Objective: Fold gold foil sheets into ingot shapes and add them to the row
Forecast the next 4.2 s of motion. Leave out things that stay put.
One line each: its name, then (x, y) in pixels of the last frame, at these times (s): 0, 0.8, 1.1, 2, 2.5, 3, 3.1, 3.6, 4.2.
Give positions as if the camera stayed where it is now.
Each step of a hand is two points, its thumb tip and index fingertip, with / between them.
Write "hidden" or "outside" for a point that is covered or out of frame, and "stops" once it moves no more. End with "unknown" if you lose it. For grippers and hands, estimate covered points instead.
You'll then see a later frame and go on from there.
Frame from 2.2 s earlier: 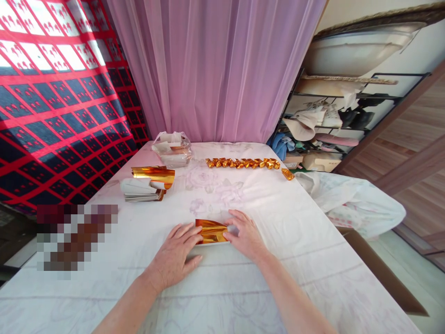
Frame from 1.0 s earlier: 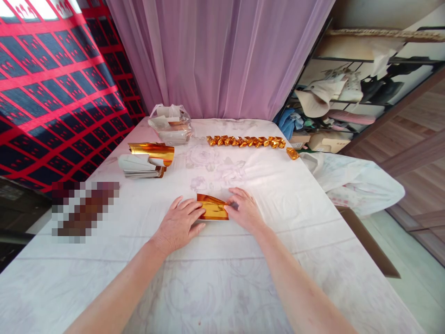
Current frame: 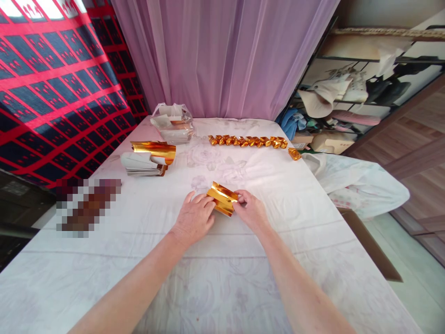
gold foil sheet with white backing: (222, 199) (220, 195) (217, 194) (206, 218) (201, 216) stops
left hand: (214, 213)/(217, 208) (235, 216)/(227, 210) (227, 204)/(223, 208) (190, 227)/(198, 230) (192, 233)/(194, 233) (191, 228)/(188, 236) stops
right hand: (236, 203)/(233, 194) (241, 207)/(227, 195) (239, 209)/(223, 194) (224, 217)/(214, 215) (221, 222)/(215, 222) (219, 217)/(222, 222) (219, 217)/(222, 222) (218, 216)/(220, 221) (220, 217)/(219, 214)

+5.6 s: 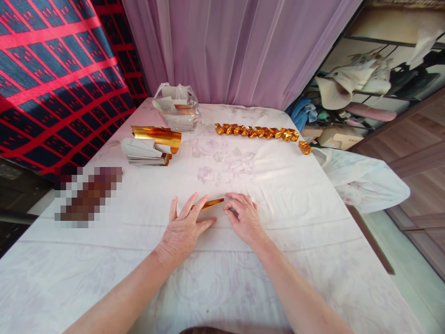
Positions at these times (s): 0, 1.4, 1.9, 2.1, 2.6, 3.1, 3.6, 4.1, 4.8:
gold foil sheet with white backing: (212, 205) (207, 207) (206, 209) (207, 213) (209, 216) (210, 215) (213, 215) (215, 212) (213, 205)
left hand: (198, 221)/(214, 221) (195, 219)/(197, 212) (194, 224)/(201, 217) (195, 226)/(201, 220) (196, 222)/(202, 214) (196, 224)/(201, 214) (198, 229)/(203, 222) (195, 228)/(205, 224) (187, 198)/(197, 201)
right hand: (229, 210)/(224, 211) (228, 212)/(219, 201) (229, 211)/(214, 201) (229, 210)/(216, 208) (225, 229)/(222, 228) (227, 222)/(221, 222) (231, 216)/(222, 216) (234, 203)/(225, 203) (212, 223)/(218, 219)

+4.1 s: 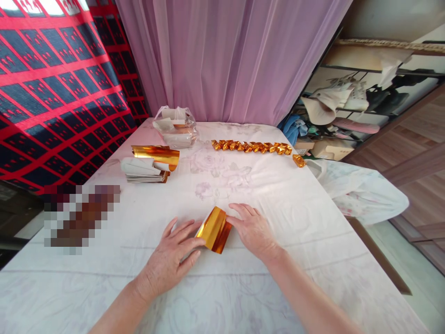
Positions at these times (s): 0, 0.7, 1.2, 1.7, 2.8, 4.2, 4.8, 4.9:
gold foil sheet with white backing: (215, 230) (213, 224) (222, 219) (227, 214) (226, 213) (226, 214) (226, 217) (227, 221)
left hand: (194, 249)/(205, 244) (186, 217)/(197, 219) (189, 226)/(205, 212) (208, 228)/(212, 208) (210, 217)/(215, 205) (223, 234)/(227, 220) (210, 218)/(215, 227) (210, 218)/(214, 230)
right hand: (234, 220)/(225, 220) (212, 243)/(218, 238) (235, 210)/(225, 210) (232, 206)/(222, 209) (237, 218)/(235, 219) (238, 219)/(236, 218) (244, 217)/(244, 210) (243, 218)/(242, 208)

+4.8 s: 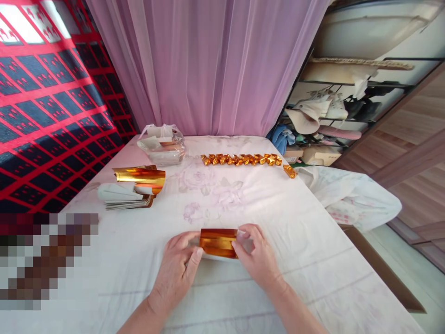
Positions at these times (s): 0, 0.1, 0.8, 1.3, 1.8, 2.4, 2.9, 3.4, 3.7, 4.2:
gold foil sheet with white backing: (218, 243) (219, 248) (218, 243) (206, 246) (203, 252) (213, 242) (206, 243) (204, 237) (203, 237) (206, 249)
left hand: (199, 248)/(206, 257) (199, 248)/(205, 260) (204, 237)/(204, 228) (202, 236)/(204, 230) (196, 247)/(201, 226) (194, 246)/(189, 214) (195, 242)/(195, 239) (191, 241)/(194, 230) (188, 244)/(195, 233) (186, 267)/(203, 249)
right hand: (238, 241)/(238, 233) (237, 243)/(235, 231) (236, 236)/(233, 240) (219, 236)/(212, 232) (215, 245)/(207, 246) (225, 229)/(220, 232) (224, 230)/(221, 232) (226, 233)/(222, 233) (227, 232)/(217, 231) (233, 253)/(215, 249)

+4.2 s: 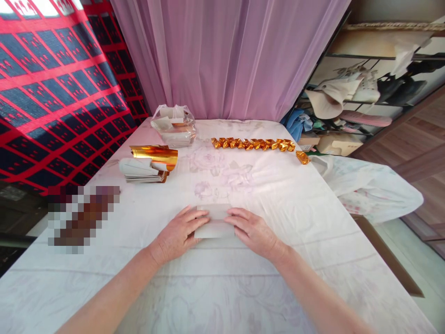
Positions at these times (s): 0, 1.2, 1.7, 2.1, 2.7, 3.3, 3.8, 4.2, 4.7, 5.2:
left hand: (196, 234)/(211, 220) (201, 229)/(204, 226) (210, 243)/(218, 230) (213, 249)/(219, 232) stops
right hand: (238, 226)/(222, 222) (230, 225)/(229, 231) (229, 221)/(231, 230) (231, 222)/(229, 219) (230, 222)/(229, 220) (232, 222)/(229, 217) (227, 225)/(227, 223) (224, 228)/(226, 224) (231, 228)/(227, 224) (225, 226)/(227, 225)

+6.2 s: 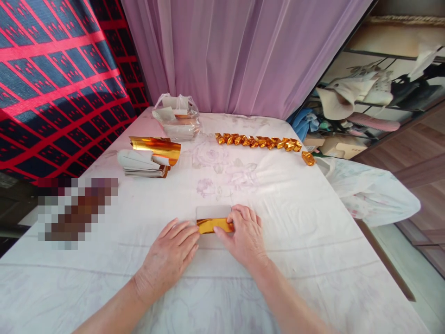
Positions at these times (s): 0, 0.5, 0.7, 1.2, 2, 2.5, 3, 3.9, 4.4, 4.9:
gold foil sheet with white backing: (213, 221) (214, 219) (213, 219) (213, 218) (219, 218) (220, 219) (220, 219) (222, 215) stops
left hand: (196, 243)/(203, 235) (197, 240)/(205, 231) (197, 239)/(204, 231) (195, 237)/(203, 228) (209, 241)/(213, 229) (212, 240)/(219, 229) (215, 239)/(219, 227) (218, 231)/(219, 229) (215, 231)/(216, 229) (214, 231)/(214, 230)
right hand: (220, 226)/(228, 223) (230, 226)/(228, 222) (231, 226)/(227, 221) (228, 229)/(224, 219) (236, 219)/(229, 210) (235, 225)/(225, 217) (233, 228)/(224, 219) (226, 230)/(220, 230) stops

